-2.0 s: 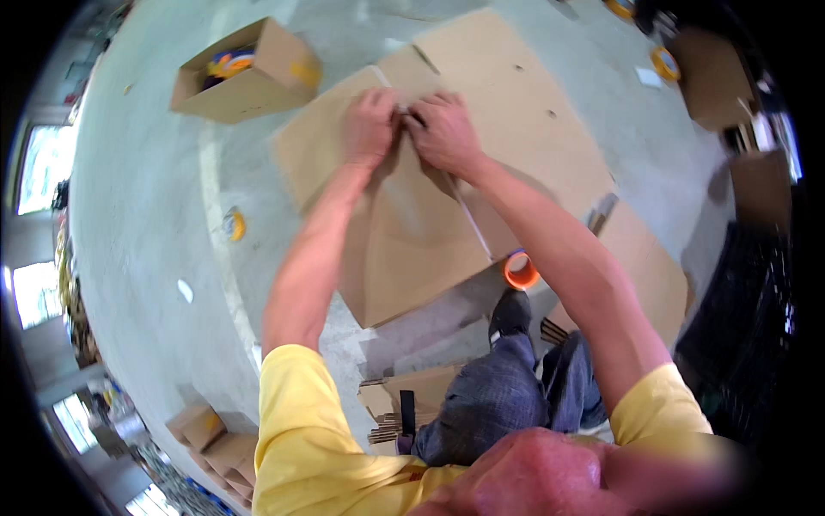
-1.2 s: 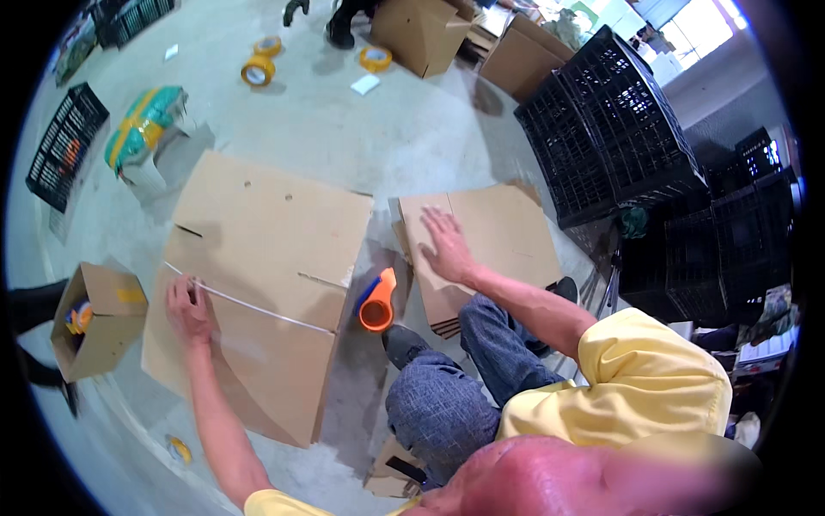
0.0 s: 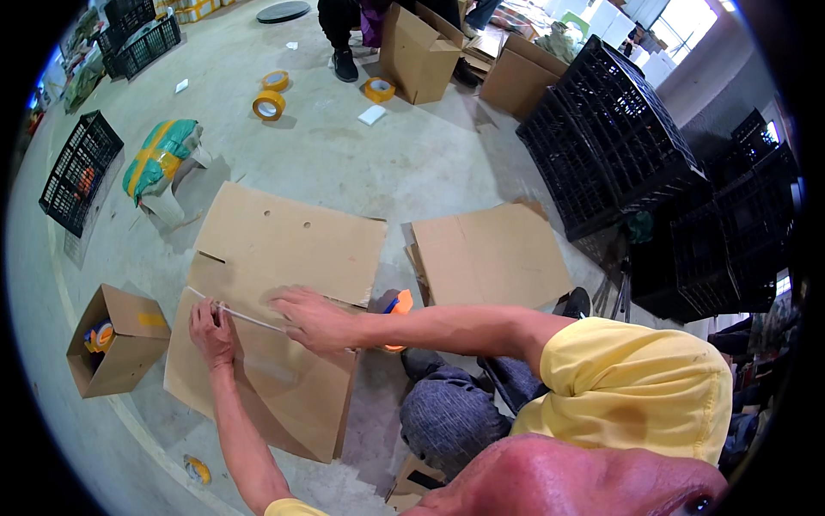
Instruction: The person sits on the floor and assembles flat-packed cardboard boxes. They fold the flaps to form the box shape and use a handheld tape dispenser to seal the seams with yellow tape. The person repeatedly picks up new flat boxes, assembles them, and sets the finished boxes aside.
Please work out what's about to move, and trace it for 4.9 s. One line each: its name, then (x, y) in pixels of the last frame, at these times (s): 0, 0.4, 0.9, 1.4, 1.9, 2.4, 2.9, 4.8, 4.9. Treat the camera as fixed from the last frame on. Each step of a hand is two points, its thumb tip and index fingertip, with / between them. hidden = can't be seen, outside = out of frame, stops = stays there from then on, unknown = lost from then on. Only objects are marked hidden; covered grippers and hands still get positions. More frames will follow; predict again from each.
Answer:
white plastic strap: (262, 324) (231, 314) (211, 304) (203, 300) (203, 299) (319, 320) (301, 300) (298, 310) (297, 310)
left hand: (220, 308)/(212, 301) (220, 311)/(212, 303) (215, 314)/(210, 306) (215, 315)/(209, 309) (216, 314)/(210, 305) (224, 287)/(218, 279) (240, 280)/(233, 278) (225, 285)/(222, 277) (227, 284)/(223, 278)
right hand: (290, 330)/(273, 304) (246, 321)/(244, 313) (232, 316)/(235, 314) (231, 318)/(230, 314) (233, 319)/(227, 310) (242, 286)/(240, 285) (246, 273)/(243, 274) (243, 288)/(237, 283) (243, 288)/(237, 281)

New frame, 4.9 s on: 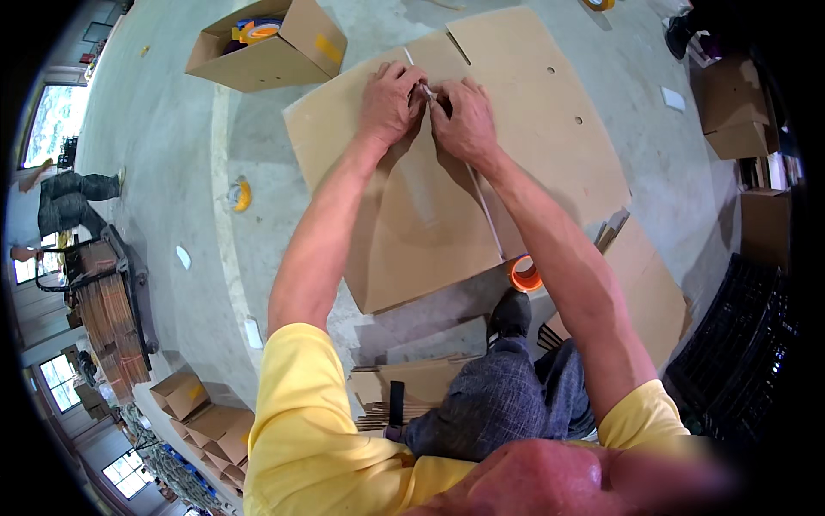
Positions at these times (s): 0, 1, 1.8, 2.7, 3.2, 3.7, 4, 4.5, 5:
white plastic strap: (468, 168) (469, 171) (471, 168) (452, 111) (440, 123) (456, 155) (477, 149) (457, 230) (428, 203)
left hand: (422, 89)/(423, 81) (422, 92)/(422, 85) (426, 89)/(426, 84) (416, 204)/(399, 174) (408, 214)/(394, 186) (420, 231)/(404, 199) (426, 222)/(418, 196) (407, 229)/(396, 204) (441, 188)/(448, 191)
right hand: (436, 106)/(435, 94) (433, 105)/(437, 88) (442, 104)/(438, 81) (444, 103)/(445, 83) (437, 138)/(447, 129) (452, 159)/(446, 163) (471, 162)/(468, 158) (457, 253)/(450, 254) (440, 268)/(429, 263)

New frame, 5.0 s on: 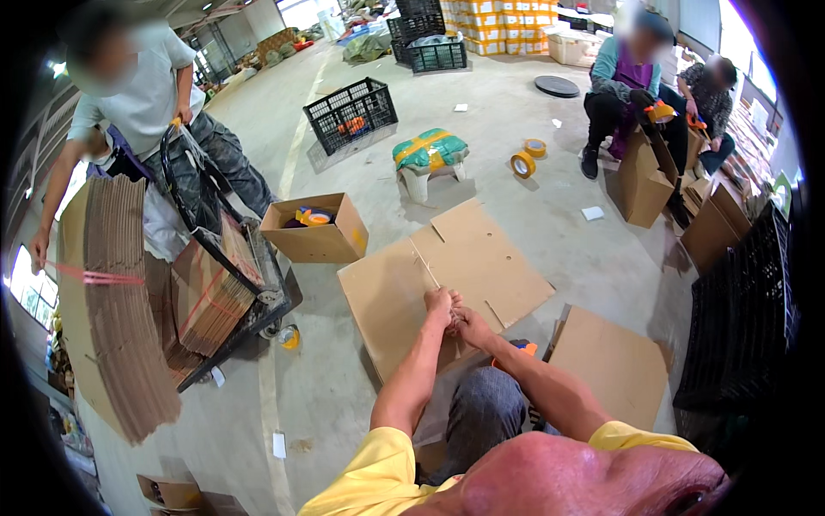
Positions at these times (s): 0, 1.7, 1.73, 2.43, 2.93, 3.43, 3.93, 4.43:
white plastic strap: (441, 289) (457, 278) (456, 276) (448, 332) (383, 463) outside outside outside
left hand: (448, 287)/(453, 289) (459, 275)/(464, 282) (458, 275)/(463, 281) (448, 349)/(456, 362) outside outside outside (467, 443)/(465, 426)
right hand: (452, 319)/(445, 320) (466, 292)/(463, 277) (465, 292)/(461, 277) (464, 277)/(462, 263) (549, 327)/(542, 314) (648, 363)/(650, 353) (642, 394)/(645, 389) (637, 421)/(626, 424)

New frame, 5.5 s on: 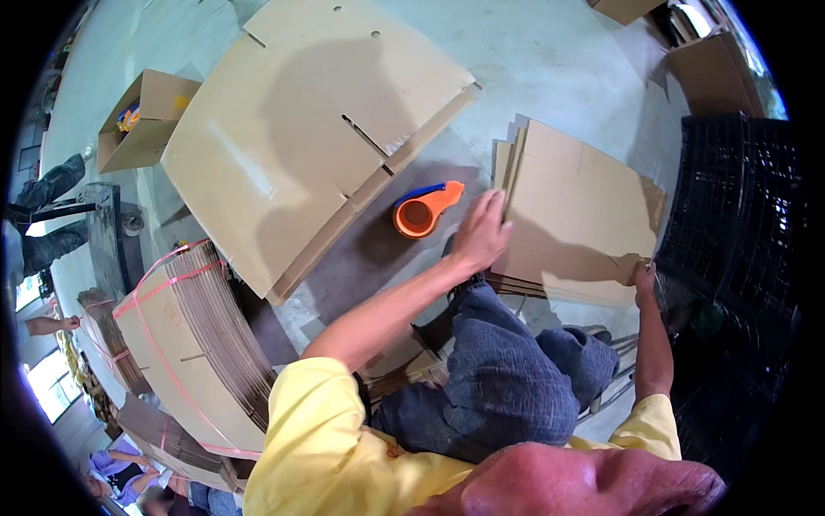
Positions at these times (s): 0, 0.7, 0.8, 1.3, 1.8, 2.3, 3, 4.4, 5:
brown cardboard box: (580, 213) (603, 231) (612, 249) (675, 317) (671, 380) (639, 367) (660, 360) (671, 322) (651, 275)
left hand: (511, 224)/(502, 195) (562, 220)/(538, 210) (572, 230)/(551, 230) (544, 232)/(555, 212) (562, 194)/(500, 111) (577, 163)/(543, 126) (622, 176)/(569, 100) (626, 288)/(614, 240) (631, 243)/(627, 200)
right hand: (644, 265)/(654, 269) (632, 258)/(640, 260) (633, 264)/(644, 263) (717, 291)/(717, 287) (702, 331)/(700, 329) (611, 357)/(620, 332) (666, 343)/(659, 328) (674, 260)/(665, 250) (694, 283)/(701, 270)

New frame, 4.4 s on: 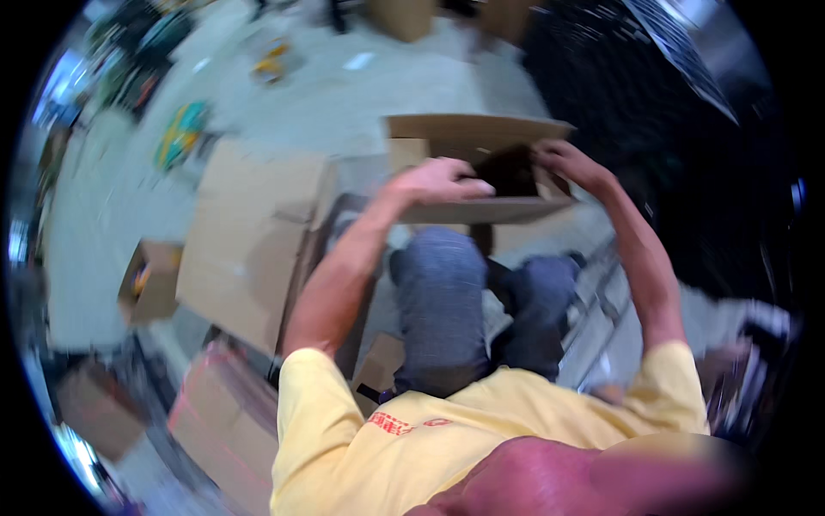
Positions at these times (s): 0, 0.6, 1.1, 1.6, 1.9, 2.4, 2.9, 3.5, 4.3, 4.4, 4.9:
brown cardboard box: (481, 170) (496, 168) (501, 161) (481, 158) (486, 173) (484, 188) (488, 182) (493, 185) (488, 184) (480, 184) (478, 181)
orange and blue tape dispenser: (361, 241) (361, 241) (361, 241) (361, 241) (361, 241) (361, 241) (361, 241) (361, 241) (371, 247) (356, 259) (449, 149)
left hand: (487, 193)/(471, 178) (489, 172)/(470, 151) (455, 150)/(432, 123) (436, 164)/(395, 133) (439, 166)/(404, 134) (521, 138)/(514, 136) (519, 166)/(522, 136) (413, 190)/(407, 171) (367, 256)/(363, 239) (355, 269)/(354, 253) (463, 180)/(430, 144)
right hand: (543, 157)/(536, 158) (585, 160)/(588, 148) (575, 176)/(572, 168) (554, 172)/(552, 159) (556, 181)/(557, 170) (552, 185)/(564, 171) (553, 185)/(572, 166) (575, 175)/(564, 180) (574, 164)/(560, 168) (565, 162)/(553, 164) (541, 156)/(530, 161)

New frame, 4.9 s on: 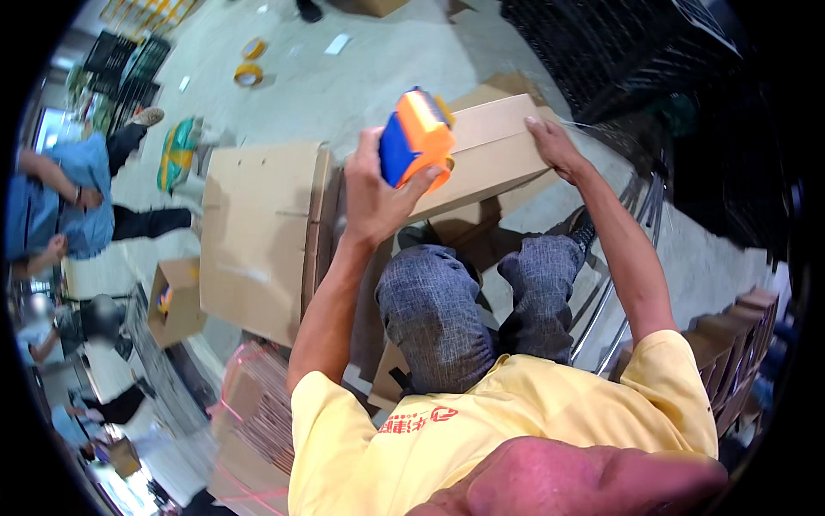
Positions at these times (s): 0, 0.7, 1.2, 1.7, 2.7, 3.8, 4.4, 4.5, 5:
brown cardboard box: (470, 155) (441, 166) (447, 167) (447, 167) (447, 167) (447, 167) (447, 167) (445, 172) (440, 167)
orange and blue tape dispenser: (416, 139) (489, 126) (496, 127) (493, 127) (501, 126) (503, 125) (509, 126) (509, 125) (528, 131)
left hand: (436, 168)/(397, 138) (495, 152)/(470, 115) (495, 151)/(471, 117) (493, 152)/(470, 117) (484, 149)/(508, 112) (479, 148)/(511, 114) (489, 147)/(515, 114) (489, 147)/(514, 114) (503, 142)/(510, 125)
right hand: (527, 119)/(518, 125) (535, 112)/(534, 116) (537, 105)/(515, 135) (521, 105)/(504, 123) (577, 111)/(574, 127) (530, 121)/(522, 118) (512, 120)/(504, 122) (522, 115)/(505, 114) (529, 122)/(520, 129)

